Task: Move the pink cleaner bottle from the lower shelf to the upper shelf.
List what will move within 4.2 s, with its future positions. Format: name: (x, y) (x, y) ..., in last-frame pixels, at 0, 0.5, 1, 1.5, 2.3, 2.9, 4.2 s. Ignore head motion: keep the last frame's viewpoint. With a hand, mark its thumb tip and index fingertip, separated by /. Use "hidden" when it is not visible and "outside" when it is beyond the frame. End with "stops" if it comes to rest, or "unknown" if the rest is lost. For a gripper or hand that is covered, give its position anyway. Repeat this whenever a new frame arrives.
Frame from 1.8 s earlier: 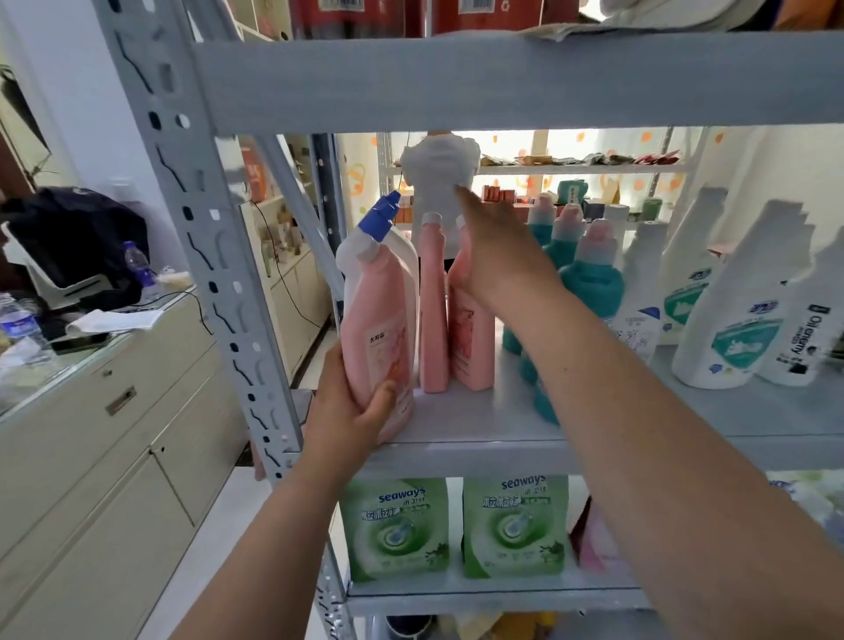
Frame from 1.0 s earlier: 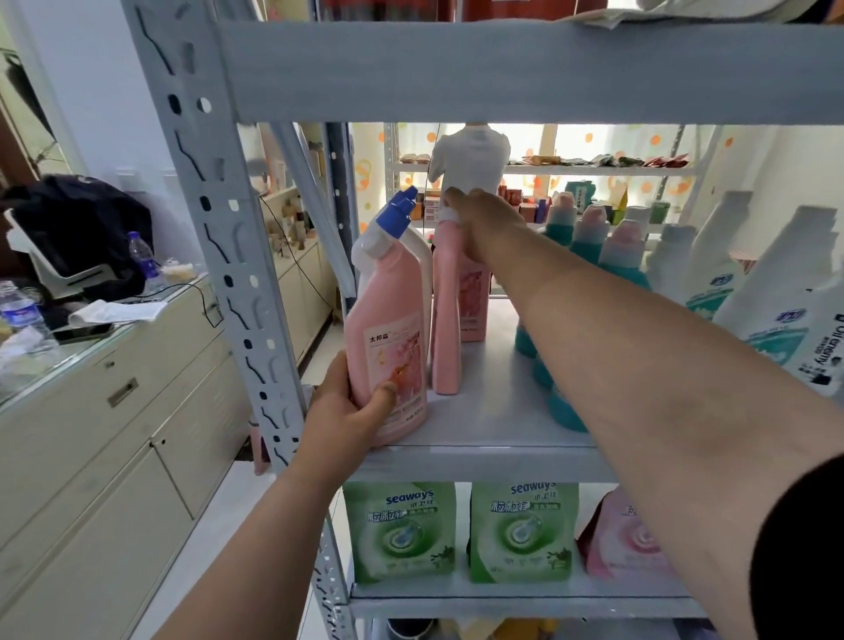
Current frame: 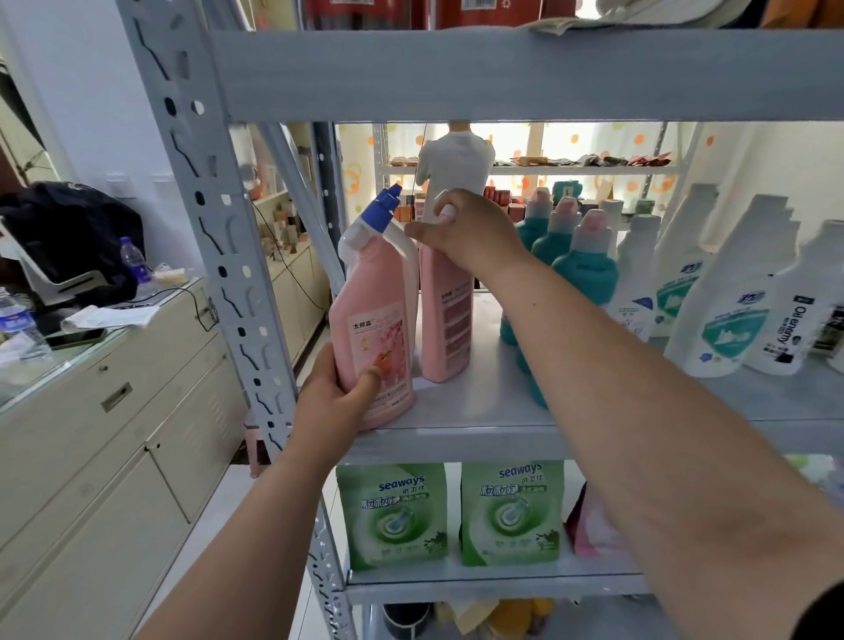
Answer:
pink cleaner bottle: (373, 330) (372, 333) (376, 332) (388, 439) outside outside outside
pink cleaner bottle: (446, 301) (453, 297) (446, 278) stops
left hand: (378, 363)/(365, 338) (381, 364)/(368, 342) (381, 369)/(368, 343) (389, 482)/(392, 446) outside outside outside
right hand: (401, 217)/(430, 210) (465, 225)/(450, 218) (453, 255)/(437, 197) (406, 462)/(409, 418) outside outside outside

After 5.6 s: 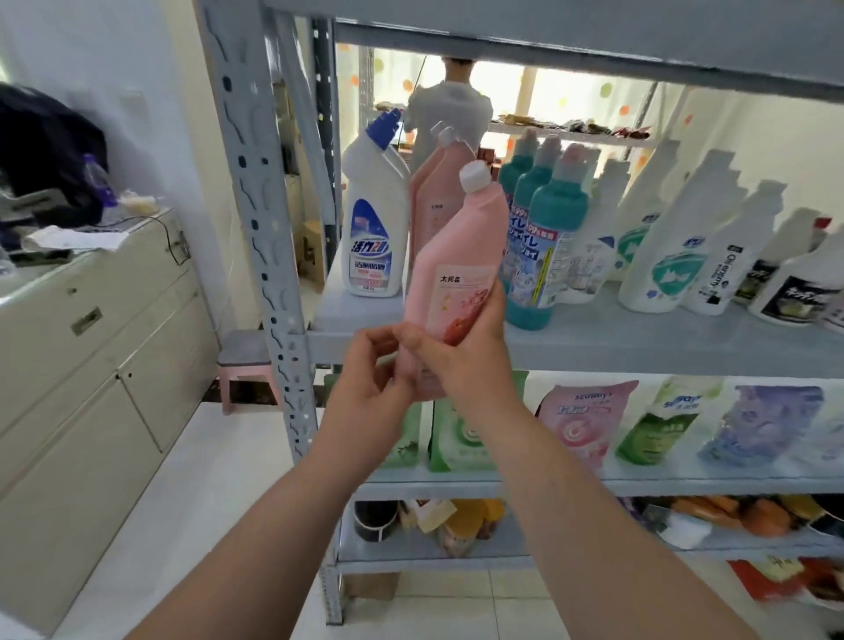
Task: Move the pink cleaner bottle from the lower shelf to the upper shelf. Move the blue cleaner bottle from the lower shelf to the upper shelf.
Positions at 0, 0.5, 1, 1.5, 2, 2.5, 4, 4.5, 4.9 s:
pink cleaner bottle: (455, 284) (466, 233) (450, 224) (449, 231) (450, 225) (439, 224) (448, 230) stops
teal cleaner bottle with pink cap: (546, 244) (546, 244) (546, 244) (546, 244) (546, 244) (546, 244) (613, 401) (638, 464) (659, 490)
left hand: (415, 357)/(409, 335) (395, 317)/(375, 319) (389, 325)/(372, 324) (393, 320)/(375, 312) (475, 300)/(424, 286) (490, 293)/(415, 281) (550, 389)/(590, 404) (577, 469)/(600, 444) (637, 478)/(672, 482)
right hand: (395, 331)/(472, 265) (419, 264)/(489, 223) (414, 266)/(473, 234) (454, 343)/(473, 301) (560, 335)/(556, 335) (561, 324)/(559, 320) (621, 384)/(568, 376) (648, 416)/(600, 415) (643, 426)/(603, 428)

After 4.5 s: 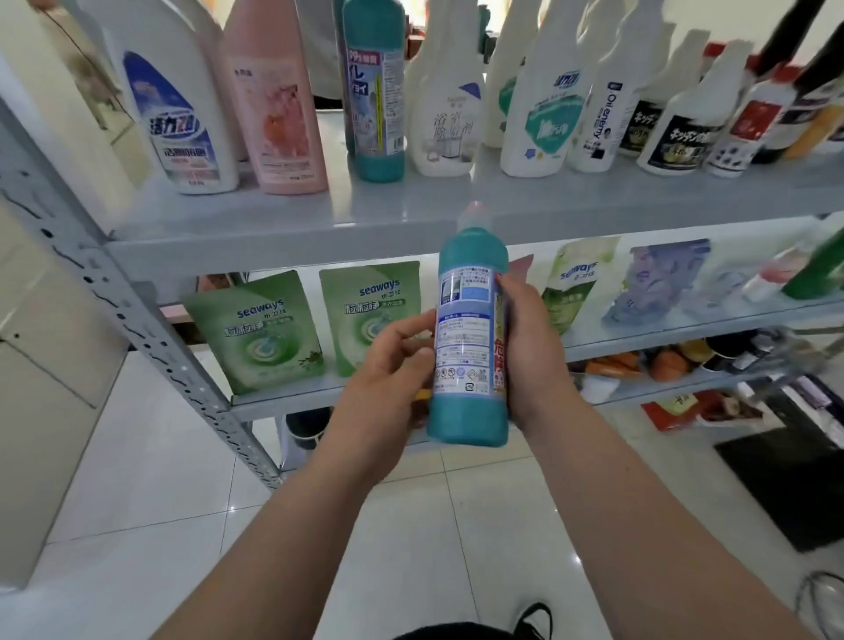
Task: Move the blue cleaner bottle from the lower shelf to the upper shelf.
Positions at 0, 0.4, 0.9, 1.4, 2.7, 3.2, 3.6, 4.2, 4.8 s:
teal cleaner bottle with pink cap: (471, 333) (494, 354) (537, 341) (504, 370) (424, 252) (483, 101) (485, 80) (481, 89) (477, 91)
teal cleaner bottle with pink cap: (376, 82) (376, 82) (376, 82) (376, 82) (376, 82) (376, 82) (367, 77) (378, 103) (394, 286)
left hand: (424, 349)/(444, 320) (476, 347)/(516, 345) (535, 419)/(502, 339) (494, 399)/(460, 354) (404, 332)/(390, 309) (401, 169)/(399, 145) (404, 137)/(345, 83) (409, 173)/(353, 112) (414, 330)/(366, 272)
right hand: (488, 281)/(451, 291) (490, 294)/(464, 305) (515, 319)/(491, 299) (492, 415)/(478, 333) (449, 223)/(420, 230) (460, 118)/(485, 77) (451, 114)/(499, 54) (456, 172)/(494, 115) (418, 281)/(376, 288)

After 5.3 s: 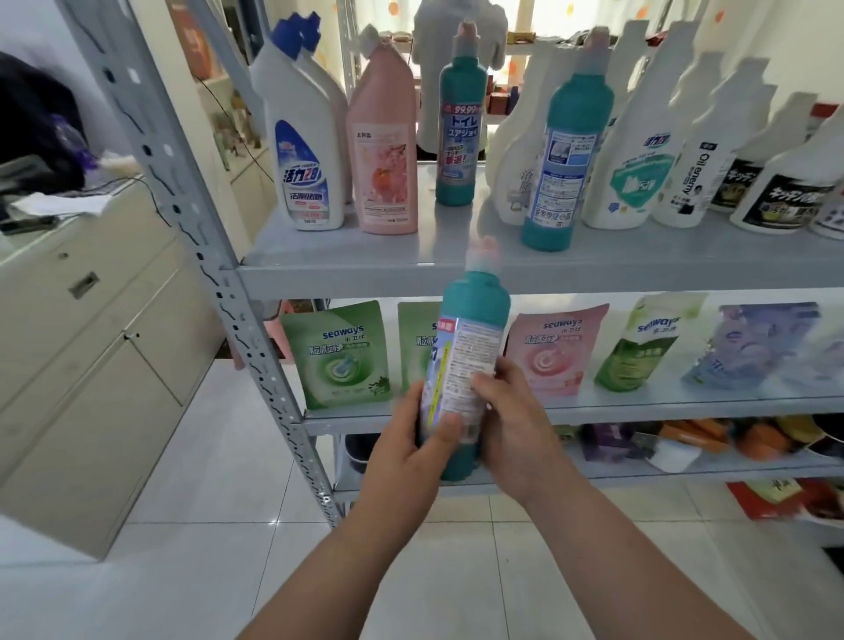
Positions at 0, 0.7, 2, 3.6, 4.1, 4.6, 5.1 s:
teal cleaner bottle with pink cap: (464, 367) (512, 371) (468, 432) (458, 381) (535, 233) (576, 160) (558, 177)
left hand: (460, 407)/(455, 379) (526, 402)/(507, 381) (446, 427)/(507, 450) (443, 450)/(465, 427) (476, 310)/(495, 272) (493, 124)/(452, 118) (498, 155)/(456, 147)
right hand: (463, 377)/(457, 358) (509, 379)/(504, 345) (486, 382)/(487, 375) (475, 353)/(435, 349) (543, 207)/(528, 211) (576, 145)/(565, 125) (546, 187)/(552, 144)

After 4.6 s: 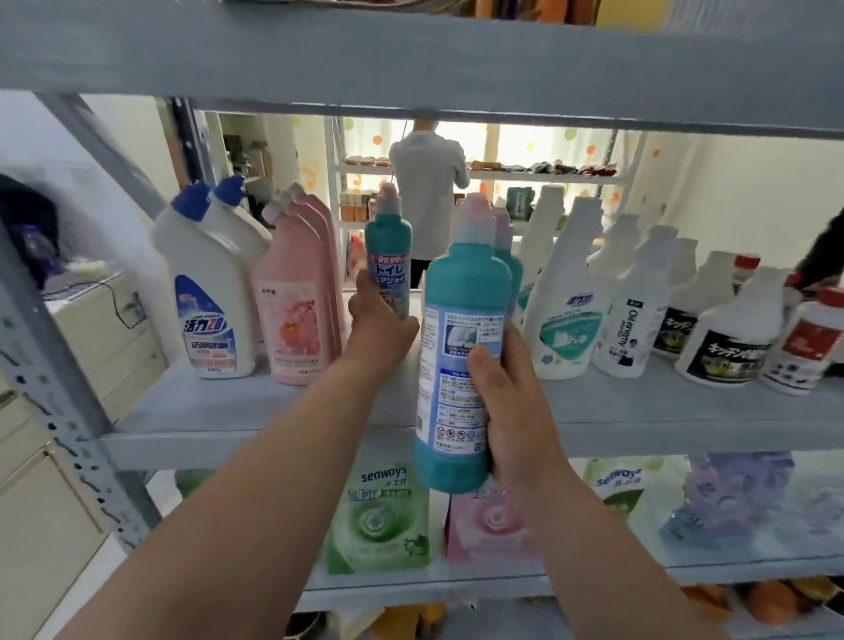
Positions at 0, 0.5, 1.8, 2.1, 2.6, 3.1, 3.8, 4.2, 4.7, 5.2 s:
teal cleaner bottle with pink cap: (462, 356) (452, 365) (378, 285) (378, 269) stops
teal cleaner bottle with pink cap: (388, 257) (396, 278) (294, 325) (293, 324) (294, 320) (306, 498) (366, 597) (438, 597) (478, 583) (387, 621)
left hand: (404, 283)/(376, 266) (412, 313)/(378, 296) (299, 386)/(276, 344) (301, 387)/(277, 348) (299, 386)/(280, 345) (252, 608)/(256, 549) outside/(358, 618) outside/(445, 610) (478, 632)/(503, 609) outside
right hand: (460, 342)/(461, 304) (441, 372)/(455, 317) (350, 321)/(392, 279) (355, 301)/(394, 274) (340, 377)/(370, 354) (319, 497)/(280, 501) (397, 573)/(336, 586) outside/(428, 553) (480, 601)/(467, 537) (373, 634)/(381, 560)

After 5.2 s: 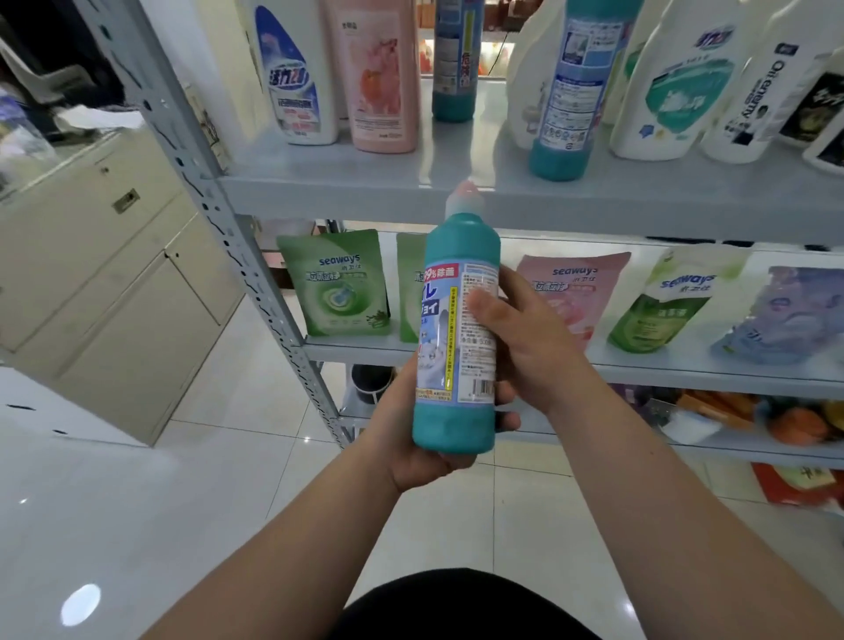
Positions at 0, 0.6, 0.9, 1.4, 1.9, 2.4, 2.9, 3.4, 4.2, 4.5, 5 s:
teal cleaner bottle with pink cap: (580, 73) (580, 73) (580, 73) (580, 73) (580, 73) (580, 73) (580, 73) (580, 73) (580, 60) (496, 58) (467, 43)
teal cleaner bottle with pink cap: (458, 330) (413, 382) (462, 353) (485, 298) (364, 259) (399, 59) (454, 33) (454, 16) outside stops
left hand: (444, 334)/(498, 364) (409, 330)/(430, 335) (445, 342)/(470, 347) (443, 316)/(506, 339) (352, 291)/(391, 285) (393, 137)/(419, 131) (407, 168)/(403, 171) (400, 175)/(399, 172) stops
right hand: (457, 295)/(459, 274) (401, 419)/(411, 319) (455, 401)/(452, 305) (496, 282)/(467, 262) (399, 266)/(411, 227) (399, 162)/(461, 77) (436, 118)/(492, 30) (437, 80)/(485, 25) (521, 139)/(576, 107) (454, 146)/(501, 109) (437, 125)/(470, 89)

